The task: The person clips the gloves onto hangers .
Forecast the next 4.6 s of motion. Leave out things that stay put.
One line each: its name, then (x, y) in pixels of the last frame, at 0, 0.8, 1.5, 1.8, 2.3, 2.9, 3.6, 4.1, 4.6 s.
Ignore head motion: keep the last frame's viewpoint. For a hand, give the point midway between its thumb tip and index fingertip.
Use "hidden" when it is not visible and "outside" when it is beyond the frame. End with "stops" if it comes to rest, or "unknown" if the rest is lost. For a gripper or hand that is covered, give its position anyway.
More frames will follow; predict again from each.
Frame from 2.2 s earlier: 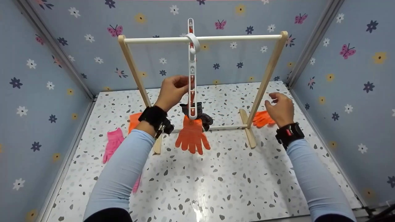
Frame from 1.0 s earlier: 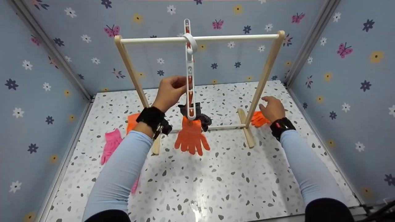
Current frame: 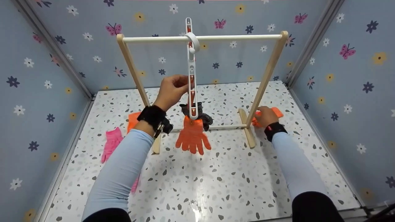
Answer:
orange knit glove: (268, 115) (269, 116) (268, 116) (267, 117) (266, 121) (265, 125) (264, 128) stops
right hand: (250, 109) (247, 116) (249, 121) (251, 124) (253, 129) (254, 133) (258, 133) (260, 121) (262, 120)

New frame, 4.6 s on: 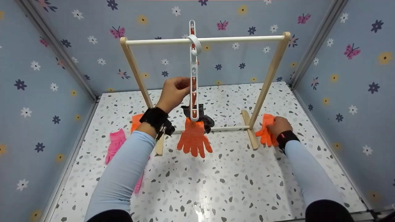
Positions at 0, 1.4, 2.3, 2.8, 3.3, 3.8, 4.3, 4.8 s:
orange knit glove: (267, 130) (269, 132) (272, 130) (272, 124) (276, 118) (279, 115) stops
right hand: (265, 121) (262, 126) (269, 122) (267, 115) (272, 110) (274, 106) (273, 103) (271, 103)

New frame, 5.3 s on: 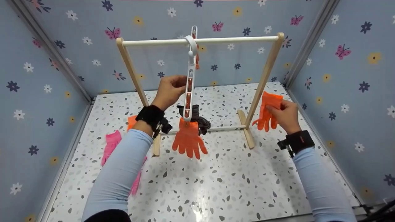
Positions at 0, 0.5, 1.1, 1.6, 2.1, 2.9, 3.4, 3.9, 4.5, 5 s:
orange knit glove: (268, 111) (263, 112) (253, 112) (244, 114) (235, 114) (224, 115) (217, 115) (211, 113) (207, 111) (206, 109)
left hand: (186, 81) (186, 80) (187, 80) (189, 80) (189, 81) (192, 86) stops
right hand: (263, 102) (257, 103) (247, 102) (238, 105) (229, 105) (217, 106) (211, 105) (204, 105) (201, 102) (198, 101)

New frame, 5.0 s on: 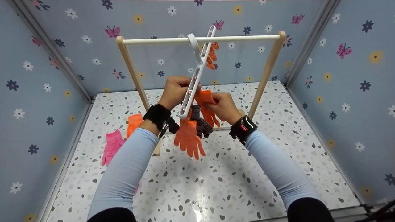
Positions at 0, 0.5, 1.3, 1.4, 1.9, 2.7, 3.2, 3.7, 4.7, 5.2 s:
orange knit glove: (207, 108) (207, 106) (205, 104) (205, 104) (205, 104) (205, 104) (192, 98) (196, 100) (208, 106) (214, 107)
left hand: (195, 84) (194, 82) (192, 81) (192, 81) (192, 81) (183, 79) (171, 68) (174, 56) (171, 51) (170, 58)
right hand: (198, 100) (201, 102) (209, 89) (209, 88) (199, 91) (183, 103) (190, 102) (201, 101) (227, 88) (232, 82)

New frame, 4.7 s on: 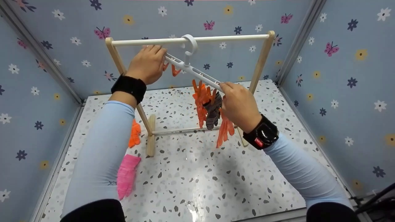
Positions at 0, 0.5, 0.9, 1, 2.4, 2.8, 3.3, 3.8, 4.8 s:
white clip hanger with orange pegs: (188, 68) (191, 69) (193, 70) (193, 70) (193, 72) (193, 72) (195, 72) (198, 73) (198, 72)
orange knit glove: (201, 105) (206, 106) (210, 106) (211, 105) (214, 103) (212, 101) (210, 91) (215, 80) (209, 75)
left hand: (162, 52) (161, 59) (161, 64) (160, 65) (157, 82) (160, 84) (166, 91) (172, 94) (180, 91)
right hand: (220, 88) (224, 82) (226, 76) (227, 73) (222, 61) (210, 76) (198, 88) (188, 91) (184, 87)

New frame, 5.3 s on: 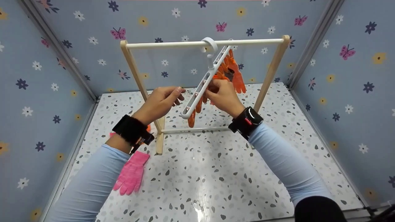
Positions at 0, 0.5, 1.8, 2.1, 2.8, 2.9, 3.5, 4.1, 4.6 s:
orange knit glove: (220, 75) (219, 77) (207, 87) stops
left hand: (180, 89) (169, 104) (144, 136) (139, 142) (136, 152) (136, 152) (136, 156) stops

